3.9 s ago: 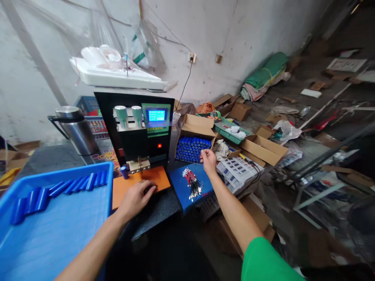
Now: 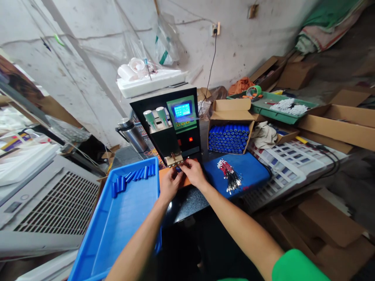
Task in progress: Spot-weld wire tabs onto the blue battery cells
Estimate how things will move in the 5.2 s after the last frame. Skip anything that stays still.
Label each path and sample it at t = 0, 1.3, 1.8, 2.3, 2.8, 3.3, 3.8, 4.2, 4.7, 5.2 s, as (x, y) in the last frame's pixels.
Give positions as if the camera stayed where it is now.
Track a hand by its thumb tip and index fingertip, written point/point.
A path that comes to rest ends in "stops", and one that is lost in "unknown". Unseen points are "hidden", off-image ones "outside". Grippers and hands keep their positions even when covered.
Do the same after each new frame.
blue battery cell: (178, 169) (182, 171) (182, 170) (182, 172) (184, 174) (181, 169) (181, 169) (178, 170) stops
red and black wire lead with tabs: (181, 165) (187, 169) (184, 174) (188, 173) (189, 169) (187, 168) (186, 168) (182, 166) hidden hidden
left hand: (182, 172)/(183, 168) (182, 181)/(182, 183) (187, 180)/(184, 184) (183, 181)/(182, 179) (184, 177)/(185, 169) (182, 173)/(181, 175) (183, 171)/(182, 172) (182, 172)/(182, 171) stops
right hand: (181, 164)/(181, 166) (185, 165)/(188, 169) (182, 175)/(183, 175) (186, 168)/(188, 171) (187, 164)/(190, 168) (187, 163)/(189, 166) (187, 163)/(188, 166) (183, 164)/(183, 167) (179, 164)/(181, 168) (180, 165)/(181, 168)

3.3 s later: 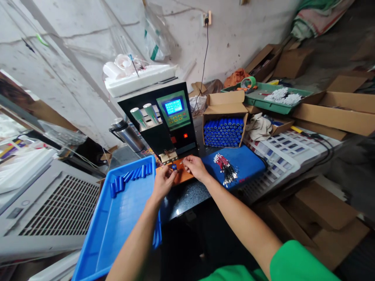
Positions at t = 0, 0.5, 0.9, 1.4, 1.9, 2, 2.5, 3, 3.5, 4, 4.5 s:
blue battery cell: (174, 167) (174, 167) (173, 168) (173, 168) (173, 168) (173, 168) (173, 168) (183, 165) (215, 119) hidden hidden
left hand: (177, 170)/(176, 172) (178, 168)/(177, 170) (177, 169)/(177, 168) (177, 169)/(177, 166) (177, 169)/(177, 166) (177, 169)/(177, 167) (177, 170)/(178, 168) (179, 170)/(177, 164) (180, 172)/(182, 173) stops
right hand: (181, 160)/(184, 163) (181, 160)/(183, 163) (177, 161)/(178, 164) (174, 162)/(176, 165) (174, 162)/(176, 165) (174, 162)/(176, 165) (176, 166)/(176, 168) (185, 162)/(184, 165) (215, 125)/(213, 118) (215, 123)/(214, 120) (224, 135)/(222, 134)

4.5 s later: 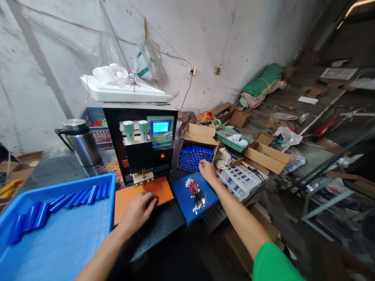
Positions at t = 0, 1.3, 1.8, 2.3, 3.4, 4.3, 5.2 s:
red and black wire lead with tabs: hidden (194, 178) (203, 169) (181, 179) (158, 203) (156, 202) (154, 199)
left hand: (156, 198)/(157, 199) (158, 197)/(159, 198) (158, 197)/(159, 198) (159, 197)/(161, 196) (143, 205)/(146, 208) (45, 233)/(18, 235) unknown
right hand: (201, 163)/(198, 161) (196, 175)/(194, 177) (205, 160)/(206, 162) (186, 170)/(187, 171) (156, 195)/(158, 197) stops

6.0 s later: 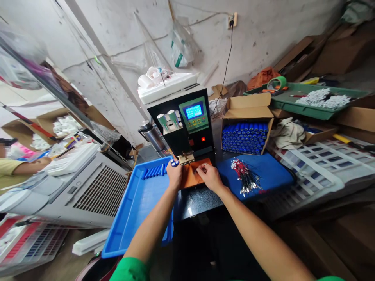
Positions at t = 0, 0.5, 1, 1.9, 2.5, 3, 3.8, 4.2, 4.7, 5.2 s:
red and black wire lead with tabs: (197, 170) (198, 170) (198, 171) (194, 163) (194, 163) (194, 163) (196, 166) (198, 168) (197, 173) (200, 167)
blue battery cell: (176, 162) (178, 164) (178, 166) (190, 167) (190, 167) (190, 167) (191, 167) (192, 168) (192, 168) (193, 173)
left hand: (183, 160)/(180, 162) (185, 164)/(176, 158) (180, 170)/(176, 172) (194, 170)/(194, 164) (194, 170)/(194, 164) (194, 170)/(194, 164) (192, 170)/(191, 166) (192, 177)/(193, 179) (193, 176)/(194, 177) (196, 177)/(198, 168)
right hand: (198, 168)/(198, 170) (198, 168)/(199, 170) (198, 168)/(199, 170) (193, 162)/(193, 164) (192, 162)/(192, 164) (192, 163)/(192, 164) (196, 166)/(200, 171) (197, 163)/(201, 168) (196, 171)/(197, 172) (199, 164)/(201, 167)

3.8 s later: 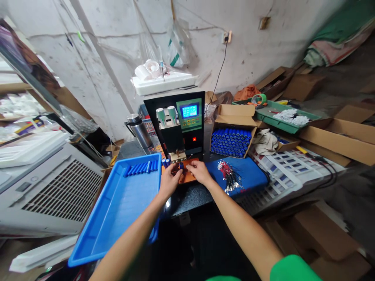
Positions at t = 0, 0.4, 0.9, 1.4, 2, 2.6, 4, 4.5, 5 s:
red and black wire lead with tabs: (186, 165) (188, 167) (186, 172) (190, 167) (189, 166) (186, 163) hidden (185, 169) (198, 164)
blue battery cell: (181, 166) (182, 167) (182, 167) (183, 173) (178, 168) (180, 167) (181, 167) (178, 167) (192, 165)
left hand: (181, 169)/(181, 165) (181, 176)/(181, 179) (183, 175)/(183, 176) (185, 177)/(187, 168) (184, 169)/(182, 170) (184, 170)/(183, 168) (184, 170)/(183, 167) (183, 169)/(182, 169) (189, 172)/(189, 165)
right hand: (186, 165)/(189, 171) (188, 162)/(191, 168) (186, 170)/(187, 171) (190, 163)/(191, 167) (189, 163)/(191, 165) (185, 160)/(187, 164) (182, 161)/(183, 164) (186, 167)/(186, 169) (197, 163)/(194, 166)

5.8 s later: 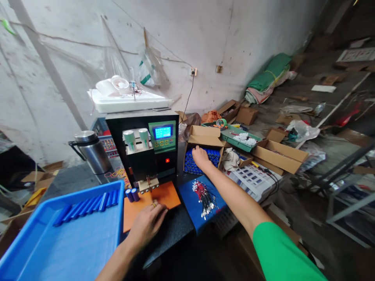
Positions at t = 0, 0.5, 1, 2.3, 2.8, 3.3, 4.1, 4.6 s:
blue battery cell: (135, 194) (135, 194) (135, 194) (135, 194) (135, 194) (138, 199) (153, 199) (153, 199)
blue battery cell: (129, 195) (129, 195) (129, 195) (129, 195) (129, 195) (128, 199) (139, 197) (139, 197)
red and black wire lead with tabs: hidden hidden (198, 179) (166, 199) (165, 202) (164, 203) (165, 200) (160, 192)
left hand: (166, 210)/(167, 211) (167, 209)/(167, 209) (167, 208)/(167, 208) (159, 204)/(161, 206) (134, 203)/(131, 210) (132, 200)/(132, 192) (157, 203)/(158, 199) (159, 202)/(160, 198)
right hand: (197, 152)/(194, 151) (198, 164)/(198, 165) (198, 176)/(197, 178) (164, 194)/(166, 196) (165, 196)/(167, 200) (165, 197)/(166, 200) (165, 195)/(166, 198) (162, 190)/(161, 192)

